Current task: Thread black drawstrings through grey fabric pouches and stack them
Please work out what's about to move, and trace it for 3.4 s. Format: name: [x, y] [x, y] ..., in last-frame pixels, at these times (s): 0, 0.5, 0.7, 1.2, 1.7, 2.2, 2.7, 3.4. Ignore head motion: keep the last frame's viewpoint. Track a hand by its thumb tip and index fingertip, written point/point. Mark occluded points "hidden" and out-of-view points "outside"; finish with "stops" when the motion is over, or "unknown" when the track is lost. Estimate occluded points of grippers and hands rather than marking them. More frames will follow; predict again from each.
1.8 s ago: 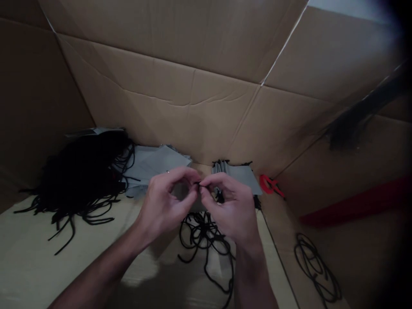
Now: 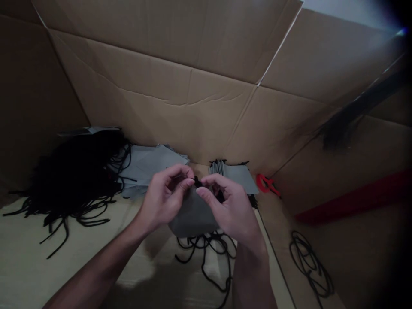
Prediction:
grey fabric pouch: [193, 216] [198, 205] [199, 176] [203, 200] [205, 215] [204, 228] [205, 237] [204, 226]
black drawstring: [198, 182] [200, 175] [205, 169] [203, 184] [206, 186] stops
left hand: [196, 179]/[193, 185] [193, 175]/[192, 176] [204, 189]/[208, 171] [199, 186]/[207, 190] [200, 188]/[207, 199] [200, 188]/[207, 195] [207, 194]/[210, 192] [204, 190]/[203, 194]
right hand: [199, 187]/[198, 185] [207, 181]/[207, 186] [207, 177]/[203, 178] [207, 184]/[207, 177] [212, 180]/[214, 188] [209, 183]/[208, 183] [213, 182]/[209, 185] [215, 179]/[213, 190]

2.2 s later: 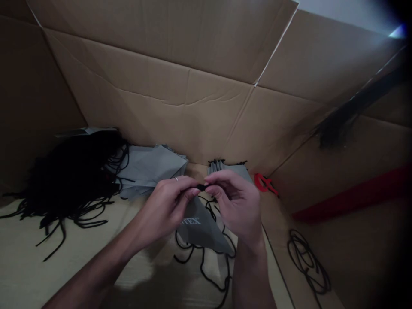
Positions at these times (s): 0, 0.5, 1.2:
grey fabric pouch: [202, 227] [202, 237] [201, 226]
left hand: [198, 188]/[205, 195] [204, 194]/[208, 192] [201, 190]/[201, 193]
right hand: [207, 183]/[205, 182] [210, 182]/[206, 185] [212, 179]/[211, 190]

